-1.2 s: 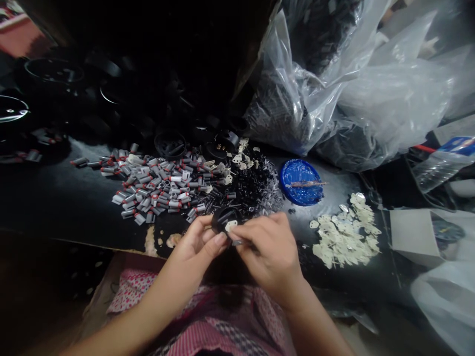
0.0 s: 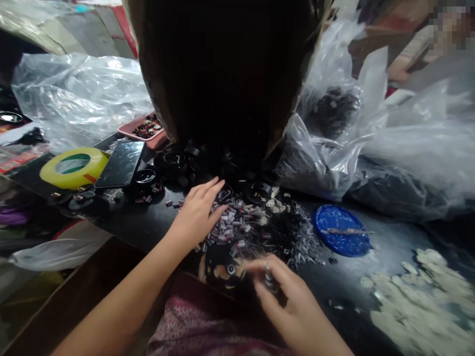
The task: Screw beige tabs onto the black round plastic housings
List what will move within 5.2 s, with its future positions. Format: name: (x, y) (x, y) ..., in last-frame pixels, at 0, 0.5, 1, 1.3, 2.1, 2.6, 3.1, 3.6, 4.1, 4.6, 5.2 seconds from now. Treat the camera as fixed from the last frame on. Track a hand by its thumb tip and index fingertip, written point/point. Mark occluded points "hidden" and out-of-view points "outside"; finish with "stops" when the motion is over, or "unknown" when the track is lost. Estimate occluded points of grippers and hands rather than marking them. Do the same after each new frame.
small screwdriver: (270, 279) (276, 261) (280, 247) (277, 239) (270, 242) (287, 246) (291, 256) (372, 255) (369, 234) (361, 229) (370, 236)
black round plastic housing: hidden (239, 261) (232, 260) (233, 236) (242, 233) (241, 239) (250, 247) (270, 263) (267, 258) stops
left hand: (223, 208)/(226, 189) (247, 269)/(246, 243) (230, 257)/(232, 251) (233, 236)/(231, 227) (243, 233)/(244, 225) (243, 237)/(245, 230) (247, 245)/(247, 237) (274, 259)/(270, 250) (270, 255)/(263, 247) (272, 256)/(267, 248) (271, 256)/(267, 249)
right hand: (259, 281)/(245, 274) (249, 279)/(247, 256) (265, 247)/(261, 238) (271, 236)/(268, 237) (270, 243)/(263, 235) (279, 243)/(268, 233) (271, 251)/(271, 244) (340, 246)/(339, 246) (354, 230)/(354, 230) (352, 226)/(351, 226) (357, 231)/(356, 231)

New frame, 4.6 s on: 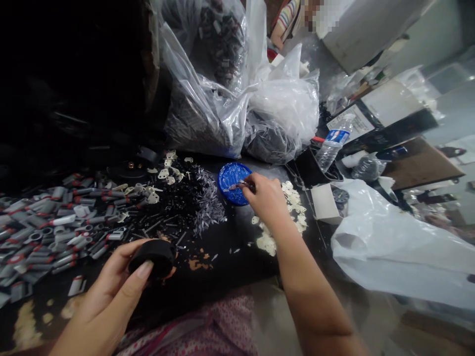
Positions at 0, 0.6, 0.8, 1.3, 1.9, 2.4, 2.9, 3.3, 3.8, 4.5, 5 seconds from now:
small screwdriver: (249, 185) (255, 188) (250, 189) (254, 191) (256, 198) (241, 214) (213, 247) (272, 199) (259, 199) (227, 236) (217, 256)
black round plastic housing: (153, 258) (153, 259) (151, 259) (152, 260) (153, 261) (165, 251) (161, 258) (145, 258) (151, 255) (164, 253) (164, 262)
small metal spring: hidden hidden hidden hidden hidden (214, 223) (181, 246) (254, 196) (249, 196) (196, 237) (184, 252)
left hand: (154, 256)/(153, 244) (153, 256)/(154, 245) (152, 256)/(152, 246) (152, 259)/(152, 247) (152, 259)/(153, 247) (163, 249)/(166, 241) (162, 252)/(168, 242) (144, 252)/(146, 244) (150, 247)/(150, 240) (165, 250)/(173, 245) (157, 261)/(162, 247)
right hand: (244, 184)/(243, 184) (247, 188)/(247, 187) (246, 188)/(245, 188) (243, 189)/(244, 190) (246, 197)/(247, 198) (221, 220)/(223, 224) (191, 246)/(192, 248) (255, 198)/(258, 201) (252, 198)/(253, 199) (204, 234)/(208, 237) (192, 255)/(190, 256)

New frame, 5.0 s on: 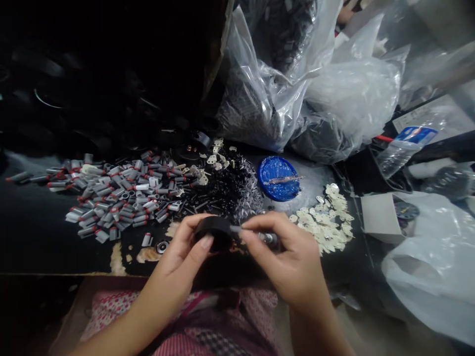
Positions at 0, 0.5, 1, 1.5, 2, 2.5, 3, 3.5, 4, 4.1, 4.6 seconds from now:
small screwdriver: (267, 239) (259, 267) (238, 241) (237, 241) (238, 243) (246, 240) (237, 257) (227, 270) (215, 251) (220, 252) (233, 238)
black round plastic housing: (215, 234) (215, 269) (188, 244) (186, 235) (190, 235) (193, 246) (194, 252) (196, 254) (180, 240) (189, 244) (174, 246)
small metal spring: (235, 229) (234, 275) hidden hidden hidden hidden hidden hidden hidden hidden hidden
left hand: (211, 233)/(214, 222) (210, 263)/(215, 254) (185, 239)/(192, 229) (187, 231)/(194, 221) (190, 230)/(196, 221) (188, 238)/(195, 228) (190, 242)/(198, 232) (192, 240)/(200, 230) (178, 232)/(183, 225) (187, 236)/(195, 229) (177, 241)/(182, 230)
right hand: (242, 233)/(240, 235) (233, 280)/(232, 274) (228, 235)/(224, 236) (219, 241)/(220, 239) (217, 239)/(224, 238) (220, 239)/(215, 234) (211, 255)/(213, 257) (215, 259)/(209, 257) (215, 267)/(195, 250) (215, 267)/(201, 251) (226, 245)/(221, 247)

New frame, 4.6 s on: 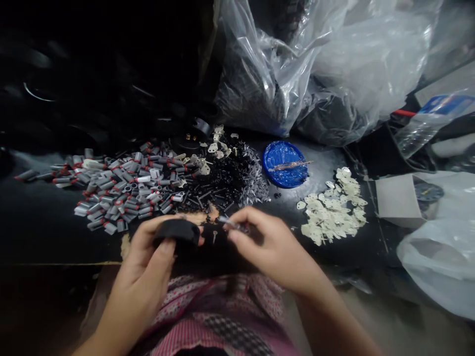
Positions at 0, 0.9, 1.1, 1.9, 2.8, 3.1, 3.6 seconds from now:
small screwdriver: (237, 226) (237, 233) (239, 237) (335, 243) (288, 217) (255, 234) (250, 256)
black round plastic housing: (177, 235) (192, 227) (209, 226) (217, 226) (213, 223) stops
beige tab: hidden hidden hidden hidden (268, 210) (233, 231) (228, 235)
left hand: (180, 230)/(185, 220) (192, 226)/(192, 211) (206, 235)/(207, 217) (213, 229)/(214, 216) (209, 227)/(212, 212) (206, 224)/(213, 216) (209, 227)/(209, 218)
right hand: (230, 233)/(225, 235) (222, 231)/(221, 234) (224, 231)/(219, 234) (309, 234)/(306, 223) (272, 212)/(271, 215) (238, 232)/(235, 237) (237, 243)/(229, 242)

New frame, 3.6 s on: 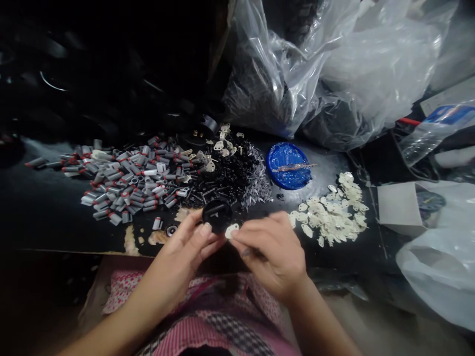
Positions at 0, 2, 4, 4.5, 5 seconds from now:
small screwdriver: (252, 252) (292, 254) hidden (301, 257) (272, 222)
right hand: (240, 239)/(232, 238) (279, 256)/(276, 228) unknown

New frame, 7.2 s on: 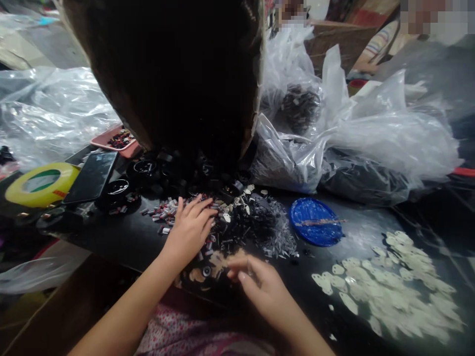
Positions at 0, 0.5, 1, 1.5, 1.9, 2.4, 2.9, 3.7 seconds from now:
small screwdriver: (251, 275) (250, 271) (249, 275) (248, 272) (248, 270) (248, 264) (229, 276) (233, 269)
black round plastic housing: hidden hidden hidden (223, 198) (220, 200) (212, 226) (211, 280) (202, 263)
left hand: (212, 218)/(218, 212) (223, 199)/(228, 191) (225, 205)/(221, 197) (225, 204)/(219, 200) (224, 205)/(225, 191) (210, 234)/(206, 208) (202, 282)/(209, 263) (199, 261)/(202, 251)
right hand: (239, 273)/(227, 269) (239, 272)/(227, 268) (237, 273)/(226, 269) (238, 274)/(226, 269) (238, 275)/(226, 268) (236, 264)/(228, 262) (215, 277)/(212, 272) (224, 267)/(220, 264)

